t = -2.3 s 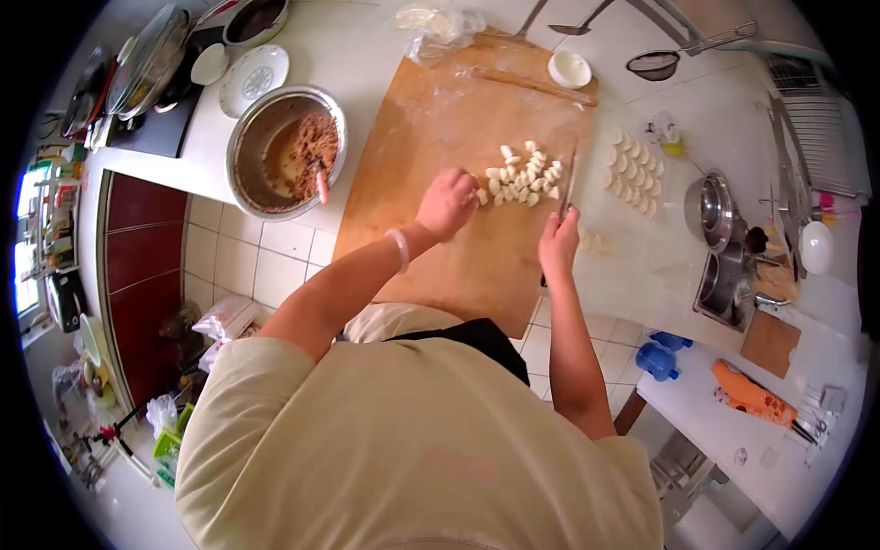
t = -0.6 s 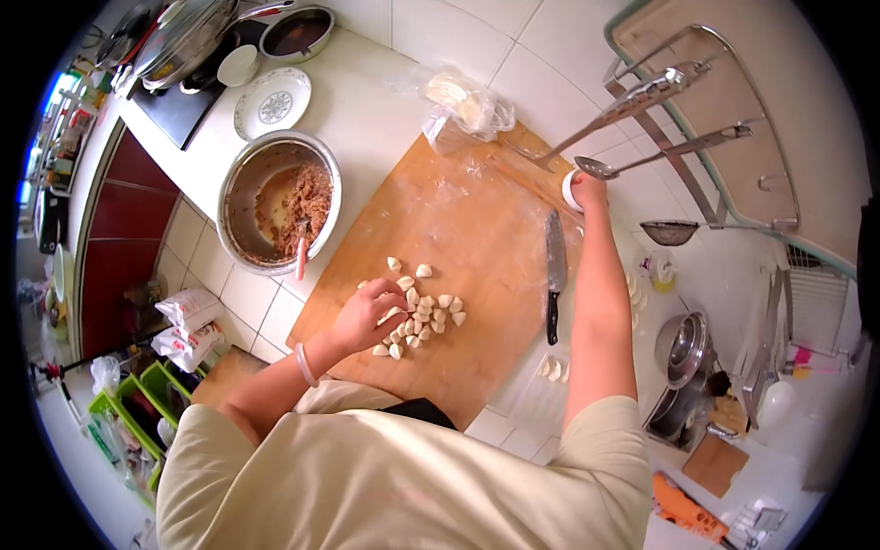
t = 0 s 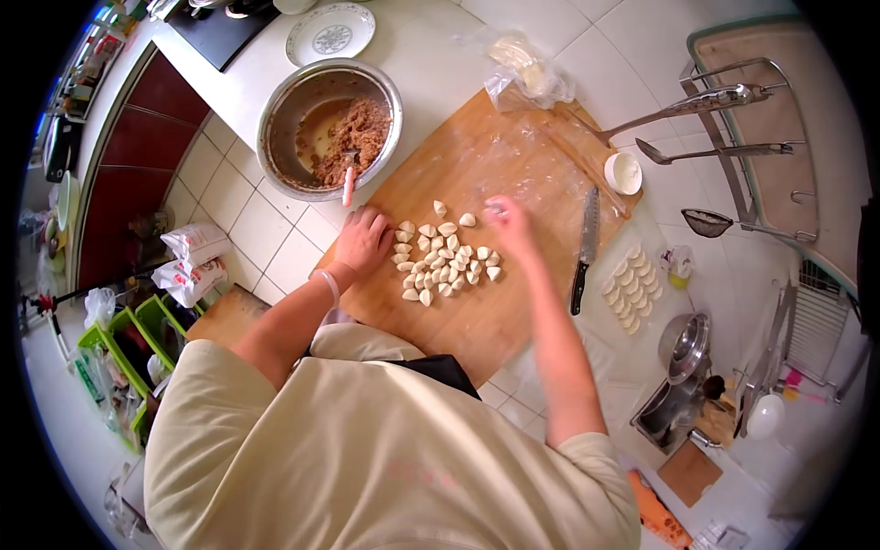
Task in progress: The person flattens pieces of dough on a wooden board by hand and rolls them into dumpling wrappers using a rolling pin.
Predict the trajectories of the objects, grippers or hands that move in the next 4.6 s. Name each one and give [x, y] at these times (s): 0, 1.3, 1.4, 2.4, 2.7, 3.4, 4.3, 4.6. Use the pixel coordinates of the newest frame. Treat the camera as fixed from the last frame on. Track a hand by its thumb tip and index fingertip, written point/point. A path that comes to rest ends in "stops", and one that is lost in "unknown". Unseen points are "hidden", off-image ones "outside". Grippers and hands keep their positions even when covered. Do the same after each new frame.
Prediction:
small white dough piece: [467, 220] [523, 209] [523, 209] [553, 242] [560, 251] stops
right hand: [486, 212]/[490, 205] [518, 220]/[525, 203] [518, 218]/[525, 202] [537, 216]/[550, 201] [475, 253]/[493, 231] [613, 158]/[617, 155] [521, 211]/[544, 191] [500, 242]/[521, 219]

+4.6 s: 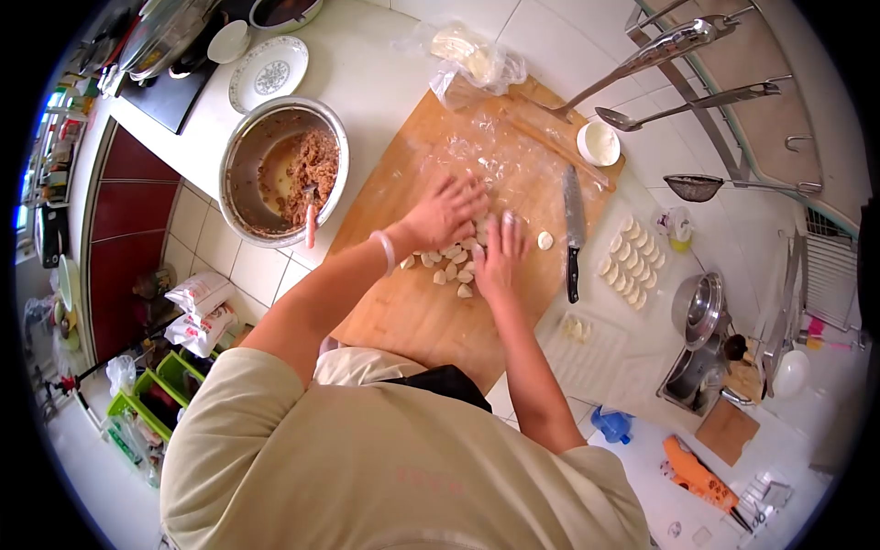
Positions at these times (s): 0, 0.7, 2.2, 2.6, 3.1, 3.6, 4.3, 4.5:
left hand: [469, 222]/[483, 189] [454, 295]/[475, 263] [470, 243]/[479, 228] [458, 244]/[469, 227] [458, 241]/[469, 223] [401, 252]/[406, 233] [463, 215]/[474, 181] [454, 245]/[471, 213]
right hand: [477, 245]/[494, 217] [494, 279]/[503, 251] [499, 258]/[507, 244] [466, 249]/[476, 232] [471, 245]/[479, 239] [592, 143]/[598, 141] [448, 270]/[456, 237] [466, 237]/[483, 207]

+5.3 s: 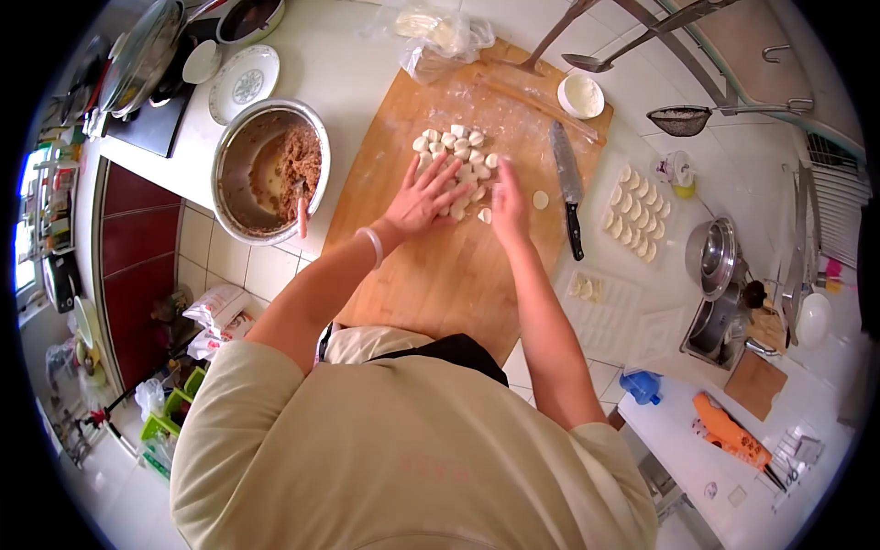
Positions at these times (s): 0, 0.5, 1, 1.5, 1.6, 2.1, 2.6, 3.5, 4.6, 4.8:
small white dough piece: hidden [501, 240] [502, 253] hidden hidden hidden hidden [528, 223] stops
small white dough piece: hidden hidden [462, 242] hidden hidden hidden [530, 225] [517, 240] stops
left hand: [451, 222]/[471, 184] [482, 241]/[484, 232] [462, 251]/[468, 234] [486, 264]/[502, 224] [487, 262]/[502, 224] [496, 253]/[503, 234] [534, 241]/[535, 220] [418, 144]/[422, 123] [408, 235]/[409, 222] [401, 234]/[400, 223]
right hand: [495, 190]/[495, 165] [498, 244]/[501, 233] [496, 257]/[506, 244] [489, 246]/[508, 216] [491, 245]/[505, 218] [498, 234]/[522, 205] [569, 153]/[571, 152] [469, 207]/[467, 188] [451, 237]/[453, 223] [448, 240]/[450, 223]

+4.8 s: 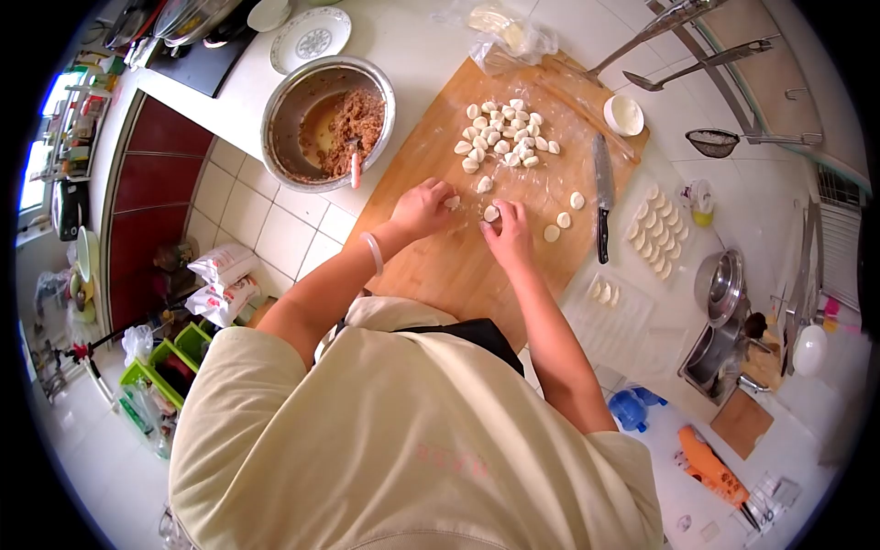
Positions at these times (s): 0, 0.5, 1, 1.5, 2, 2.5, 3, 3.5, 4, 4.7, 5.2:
small white dough piece: [491, 213] [494, 224] [496, 226] [493, 230] [514, 227] [536, 224] [559, 221] stops
small white dough piece: [452, 202] [460, 215] [452, 208] [452, 211] [453, 211] [455, 210] [543, 228] stops
left hand: [448, 207]/[449, 197] [465, 221]/[458, 204] [448, 207]/[450, 196] [448, 214]/[457, 199] [476, 218]/[479, 180] [439, 215]/[442, 197] [465, 185]/[473, 169] [437, 203]/[439, 189] [464, 208]/[472, 174] [476, 176]/[484, 148] [464, 192]/[466, 180]
right hand: [492, 220]/[496, 204] [489, 229]/[492, 210] [485, 229]/[492, 212] [484, 230]/[491, 213] [479, 215]/[501, 186] [494, 235]/[494, 224] [480, 199]/[478, 188] [484, 223]/[497, 212] [467, 210]/[485, 181] [502, 182]/[504, 170] [484, 200]/[485, 190]

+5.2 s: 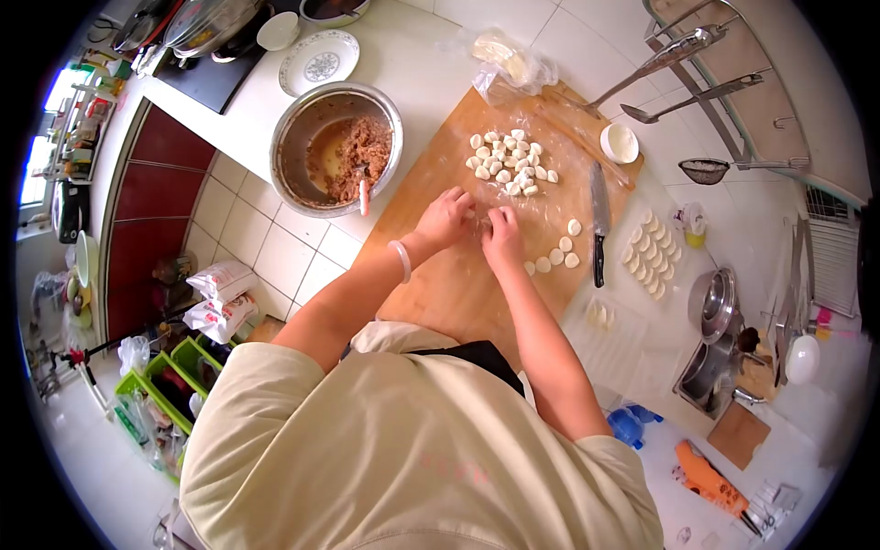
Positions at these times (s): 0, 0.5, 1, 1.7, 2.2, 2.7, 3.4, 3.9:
left hand: [467, 220]/[469, 209] [465, 225]/[463, 207] [484, 219]/[494, 190] [486, 182]/[487, 170] [473, 218]/[475, 204] [460, 223]/[464, 206] [469, 231]/[477, 205] [497, 193]/[504, 184]
right hand: [486, 227]/[487, 219] [486, 242]/[498, 226] [480, 224]/[492, 200] [507, 199]/[509, 181] [490, 231]/[495, 218] [485, 233]/[495, 221] [492, 241]/[495, 230] [524, 197]/[537, 187]

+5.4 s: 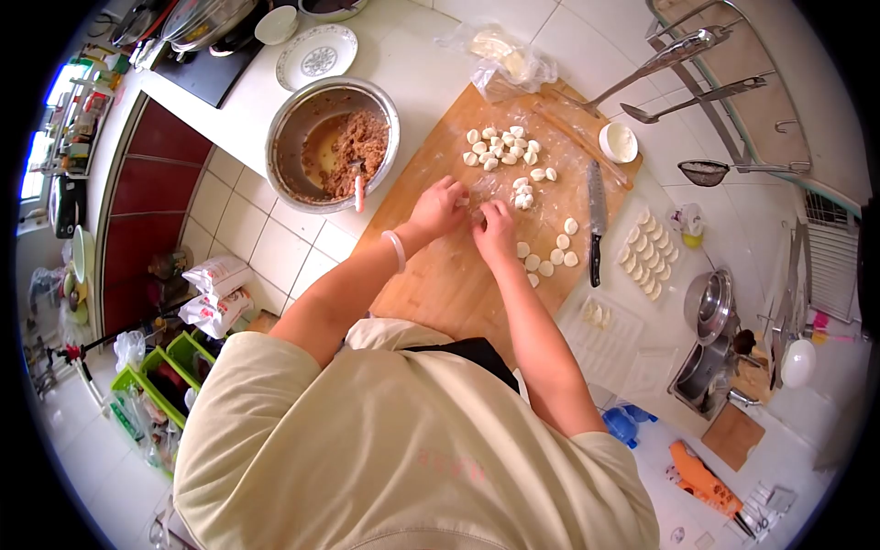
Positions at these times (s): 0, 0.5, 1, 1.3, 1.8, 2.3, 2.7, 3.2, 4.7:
left hand: [458, 209]/[461, 198] [450, 211]/[447, 196] [474, 200]/[475, 168] [470, 221]/[476, 193] [514, 188]/[516, 180] [510, 181]/[519, 164] [504, 223]/[515, 206] [476, 214]/[484, 202] [473, 189]/[468, 164]
right hand: [474, 220]/[480, 207] [481, 231]/[495, 217] [467, 210]/[482, 182] [487, 239]/[488, 227] [518, 209]/[532, 195] [526, 209]/[535, 198] [509, 218]/[517, 204] [494, 216]/[493, 203] [491, 193]/[505, 176]

